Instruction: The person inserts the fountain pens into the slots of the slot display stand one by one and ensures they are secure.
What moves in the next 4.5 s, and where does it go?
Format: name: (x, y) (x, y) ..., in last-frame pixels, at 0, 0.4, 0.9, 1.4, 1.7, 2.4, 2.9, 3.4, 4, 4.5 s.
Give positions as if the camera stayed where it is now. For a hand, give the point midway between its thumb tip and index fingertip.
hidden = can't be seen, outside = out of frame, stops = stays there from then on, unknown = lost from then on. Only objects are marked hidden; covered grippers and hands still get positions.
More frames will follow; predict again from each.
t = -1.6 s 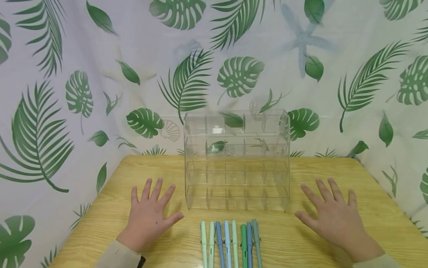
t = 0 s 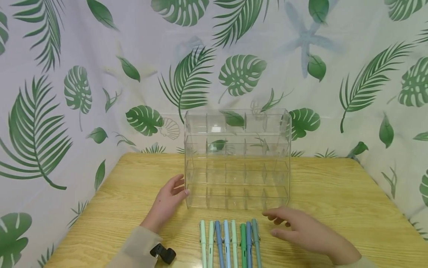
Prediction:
gray-teal fountain pen: (257, 245) (257, 245) (257, 245) (257, 245) (257, 243) (260, 246) (261, 246) (262, 246) (264, 243) (262, 237)
right hand: (269, 213) (258, 217) (256, 220) (258, 219) (258, 217) (262, 225) (265, 226) (268, 224) (270, 219) (271, 210)

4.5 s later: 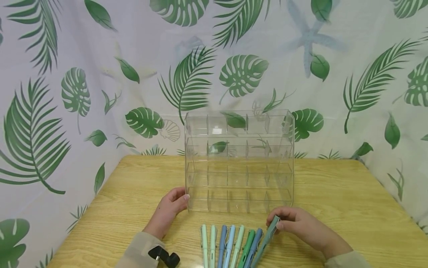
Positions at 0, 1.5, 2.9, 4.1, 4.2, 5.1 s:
gray-teal fountain pen: (265, 242) (277, 184) (269, 170) stops
right hand: (274, 214) (291, 169) (279, 159) (282, 161) (284, 162) (292, 177)

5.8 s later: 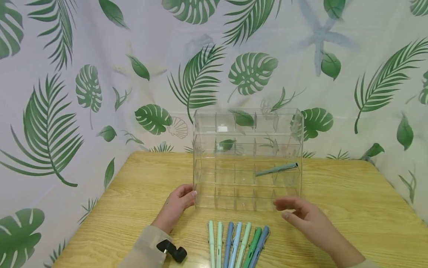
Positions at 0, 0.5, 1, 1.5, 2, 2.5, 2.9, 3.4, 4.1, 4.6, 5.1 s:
blue fountain pen: (259, 249) (259, 249) (259, 249) (261, 251) (262, 250) (264, 251) (266, 250) (266, 242) (265, 221) (267, 211) (269, 200)
right hand: (279, 200) (272, 214) (268, 222) (265, 226) (264, 227) (270, 227) (276, 226) (275, 215) (275, 199) (279, 191) (281, 183)

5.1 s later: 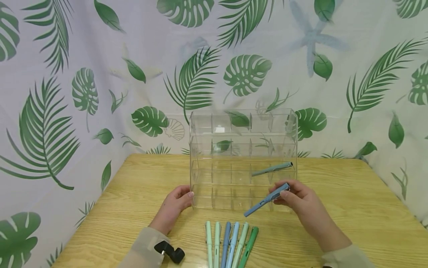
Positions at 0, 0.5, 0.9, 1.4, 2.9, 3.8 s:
blue fountain pen: (267, 200) (271, 188) (277, 167) (284, 141) (270, 140) (272, 143)
right hand: (278, 183) (283, 172) (291, 157) (297, 134) (278, 132) (287, 132)

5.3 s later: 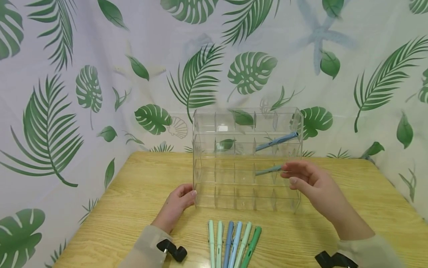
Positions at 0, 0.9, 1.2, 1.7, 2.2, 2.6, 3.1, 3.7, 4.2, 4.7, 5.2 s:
right hand: (286, 168) (269, 206) (265, 214) (263, 218) (262, 222) (260, 225) (258, 228) (260, 232) (263, 237) (269, 232) (270, 223)

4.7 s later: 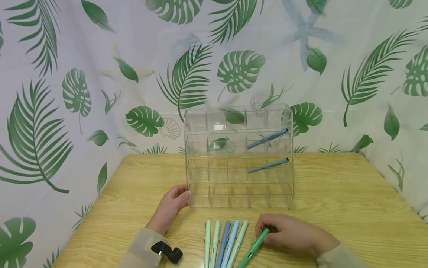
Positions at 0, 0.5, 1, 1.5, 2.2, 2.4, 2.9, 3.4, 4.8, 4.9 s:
dark green fountain pen: (253, 249) (252, 243) (256, 234) (258, 225) (262, 209) (260, 200) (263, 174) (266, 149) (242, 137) (242, 137)
right hand: (263, 228) (263, 220) (265, 211) (264, 204) (268, 190) (268, 184) (271, 162) (279, 140) (250, 128) (250, 128)

